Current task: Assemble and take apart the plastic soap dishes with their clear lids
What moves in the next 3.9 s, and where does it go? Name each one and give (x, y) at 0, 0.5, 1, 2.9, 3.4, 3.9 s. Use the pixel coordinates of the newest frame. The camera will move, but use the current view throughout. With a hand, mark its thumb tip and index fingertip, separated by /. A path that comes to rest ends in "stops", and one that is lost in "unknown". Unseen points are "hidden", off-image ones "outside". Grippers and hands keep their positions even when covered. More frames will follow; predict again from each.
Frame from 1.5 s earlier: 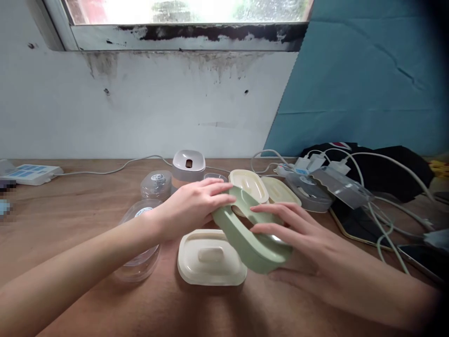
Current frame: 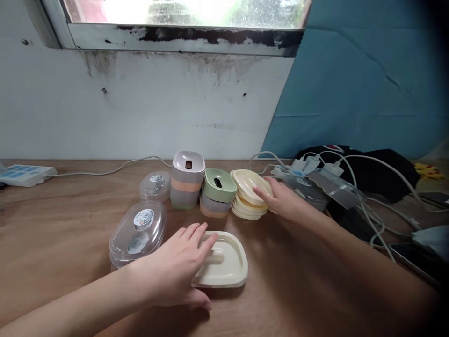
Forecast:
cream soap dish base: (217, 258) (221, 259) (335, 218) (280, 190) stops
grey soap dish with clear lid: (336, 188) (336, 188) (336, 188) hidden (296, 232) (235, 265)
left hand: (207, 312)/(218, 236) (205, 289)/(219, 234) (218, 283)/(230, 233) (152, 237)/(150, 209) (188, 262)/(198, 215) (221, 302)/(230, 231)
right hand: (256, 185)/(262, 179) (252, 202)/(255, 180) (348, 231)/(330, 217) unknown

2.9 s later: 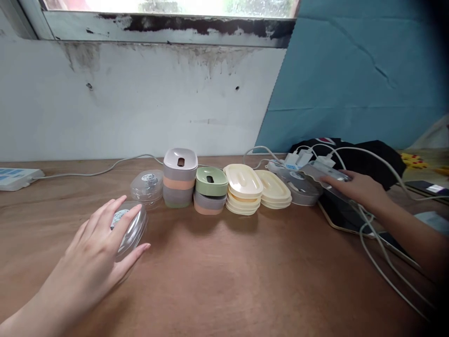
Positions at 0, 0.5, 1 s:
grey soap dish with clear lid: hidden (287, 226) (226, 263)
left hand: (142, 239)/(140, 209) (179, 263)/(188, 214) (213, 300)/(221, 228)

